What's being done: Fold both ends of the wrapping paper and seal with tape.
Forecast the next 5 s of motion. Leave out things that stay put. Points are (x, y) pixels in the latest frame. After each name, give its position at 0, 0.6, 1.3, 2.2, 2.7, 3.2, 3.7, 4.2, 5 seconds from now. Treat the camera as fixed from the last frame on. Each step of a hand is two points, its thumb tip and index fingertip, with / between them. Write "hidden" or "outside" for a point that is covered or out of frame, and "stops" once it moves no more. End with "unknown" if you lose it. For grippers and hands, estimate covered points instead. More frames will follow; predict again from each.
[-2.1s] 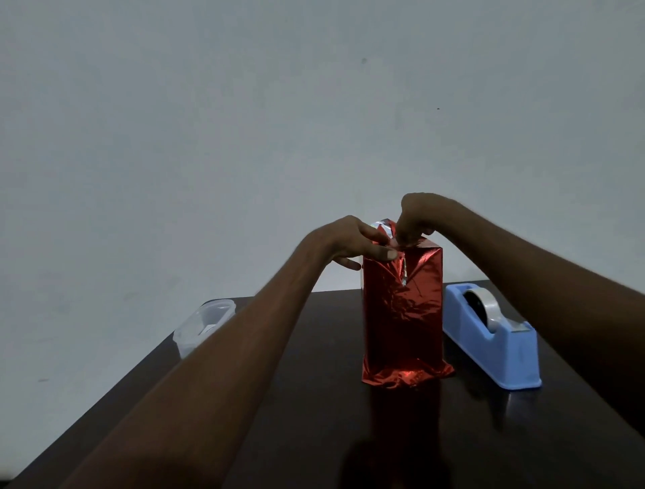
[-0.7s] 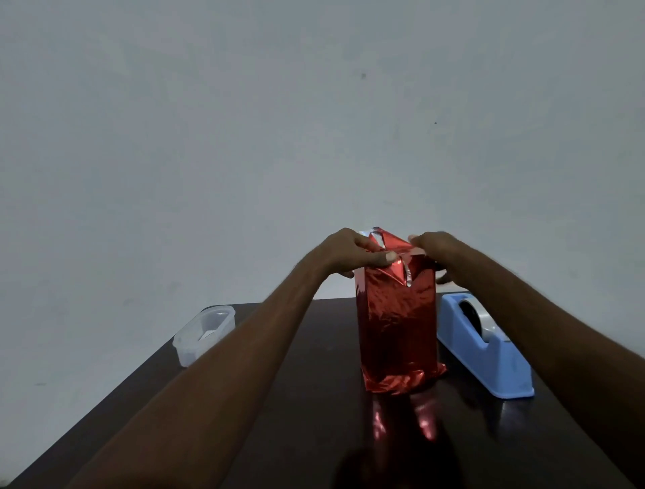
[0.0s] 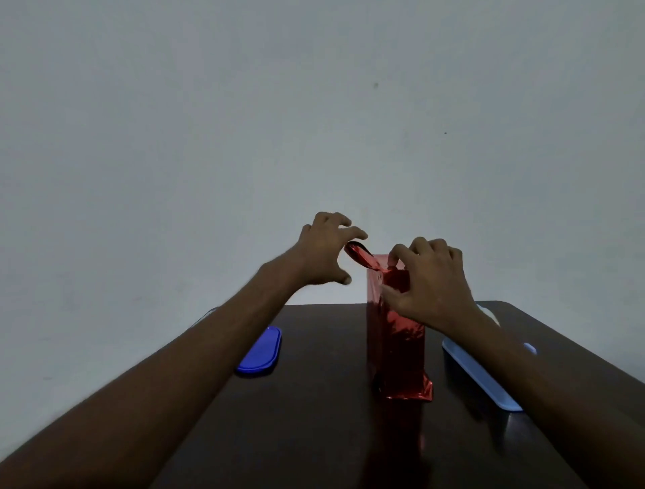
box wrapped in red foil paper: (397, 328) (387, 320) (387, 319) (387, 318) (385, 318) stops
left hand: (347, 277)/(361, 236) (400, 252)/(401, 236) (400, 238)/(399, 234) (386, 241)/(397, 235) (388, 238)/(394, 233) (391, 239)/(395, 233) (392, 236)/(396, 234) (386, 240)/(385, 240) (388, 258)/(388, 245)
right hand: (382, 289)/(397, 267) (416, 276)/(407, 270) (402, 267)/(409, 276) (408, 261)/(411, 274) (406, 261)/(407, 271) (406, 261)/(407, 273) (407, 260)/(407, 273) (400, 249)/(412, 273) (400, 255)/(392, 254)

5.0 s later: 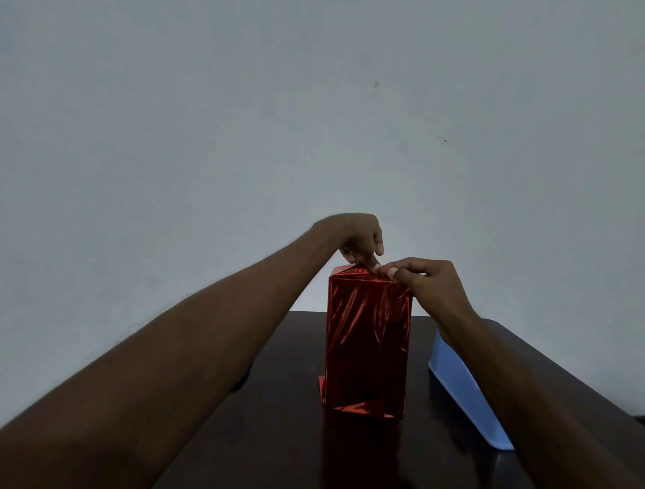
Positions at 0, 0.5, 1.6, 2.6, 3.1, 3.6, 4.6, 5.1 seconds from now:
box wrapped in red foil paper: (368, 342) (368, 343) (368, 344) (397, 342) stops
piece of clear tape: hidden hidden hidden hidden hidden (516, 375) (525, 397) (525, 400)
left hand: (378, 270)/(379, 256) (367, 267)/(354, 264) (381, 312)/(381, 267) (413, 314)/(406, 265) (410, 317)/(403, 267) (408, 316)/(402, 267) stops
right hand: (392, 268)/(383, 266) (393, 268)/(384, 268) (407, 277)/(391, 270) (520, 369)/(522, 372) (525, 366)/(525, 371) (522, 388)/(537, 397) (530, 401)/(531, 412) (527, 403)/(529, 421)

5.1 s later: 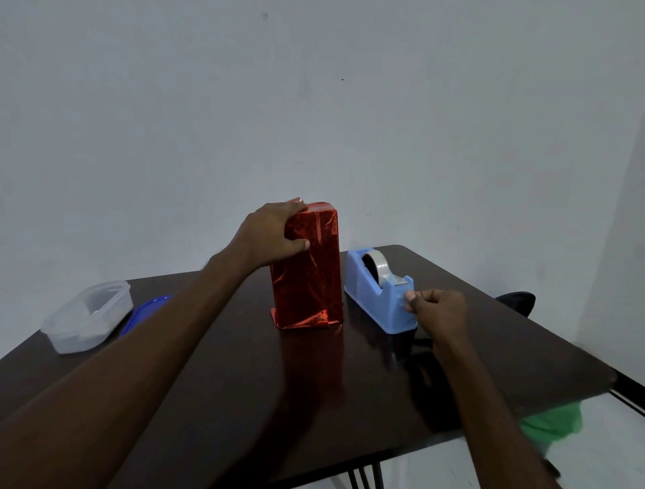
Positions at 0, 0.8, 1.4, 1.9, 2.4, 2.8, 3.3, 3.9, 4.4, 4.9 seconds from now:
piece of clear tape: (405, 292) (352, 223) (311, 196) (308, 205) hidden hidden hidden hidden hidden hidden
right hand: (408, 294)/(408, 306) (356, 227)/(356, 241) (311, 192)/(325, 197) (320, 205)/(329, 201) (312, 198)/(319, 210) (314, 210)/(319, 219) (325, 197)/(324, 218) (404, 268)/(404, 266) (399, 262)/(403, 264) (408, 271)/(408, 276)

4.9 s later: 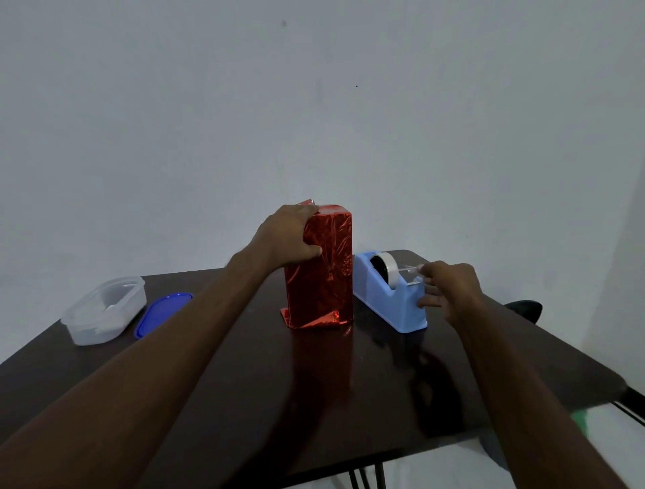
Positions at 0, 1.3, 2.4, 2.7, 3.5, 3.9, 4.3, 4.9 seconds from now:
box wrapped in red foil paper: (319, 268) (320, 268) (319, 268) (319, 269) (319, 269) (320, 269) (317, 268) (290, 274)
piece of clear tape: (411, 269) (382, 249) (306, 205) hidden hidden hidden hidden hidden
left hand: (319, 248)/(318, 204) (322, 250)/(318, 207) (304, 246)/(284, 179) (302, 246)/(284, 181) (327, 238)/(304, 195) (323, 241)/(298, 193) (298, 196)/(274, 178) (263, 211)/(251, 202)
right hand: (420, 276)/(419, 280) (389, 248)/(385, 247) (301, 203)/(320, 206) (302, 205)/(327, 197) (307, 206)/(322, 219) (309, 207)/(325, 219) (338, 179)/(344, 194) (300, 216)/(296, 206)

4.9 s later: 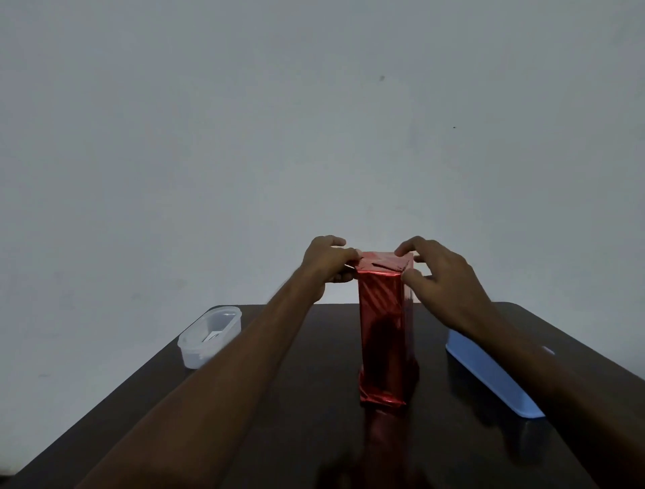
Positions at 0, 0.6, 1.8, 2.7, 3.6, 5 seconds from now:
box wrapped in red foil paper: (386, 329) (380, 330) (399, 327) (398, 331) (400, 329) (405, 328)
left hand: (358, 258)/(346, 247) (371, 264)/(374, 236) (392, 251)/(390, 248) (407, 280)/(396, 266) (416, 304)/(401, 260) (419, 300)/(404, 259)
right hand: (404, 270)/(397, 257) (406, 283)/(401, 266) (417, 257)/(410, 250) (424, 258)/(405, 258) (535, 338)/(537, 336) (529, 345)/(522, 343)

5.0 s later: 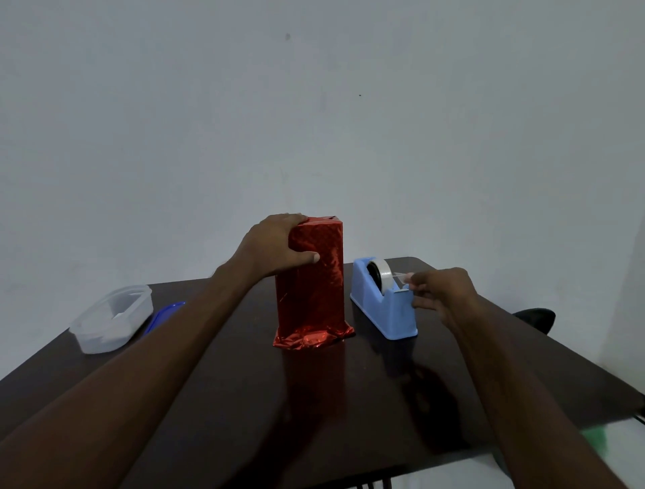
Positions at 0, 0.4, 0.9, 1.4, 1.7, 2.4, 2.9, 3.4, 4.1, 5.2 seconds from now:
piece of clear tape: (403, 276) (397, 286) (397, 295) (396, 300) (395, 311) (388, 316) (319, 203) (309, 212) (312, 220) hidden
left hand: (319, 255)/(309, 219) (315, 256)/(307, 222) (312, 255)/(307, 220) (311, 255)/(307, 220) (311, 255)/(306, 219) (312, 257)/(306, 220) (310, 256)/(306, 215) (306, 254)/(303, 210) (304, 260)/(294, 209) (313, 264)/(295, 214)
right hand: (411, 285)/(407, 284) (398, 294)/(402, 295) (399, 305)/(398, 310) (399, 305)/(399, 314) (397, 306)/(398, 318) (389, 311)/(393, 320) (326, 196)/(321, 204) (305, 201)/(310, 210) (307, 216)/(316, 216) (305, 216)/(317, 229)

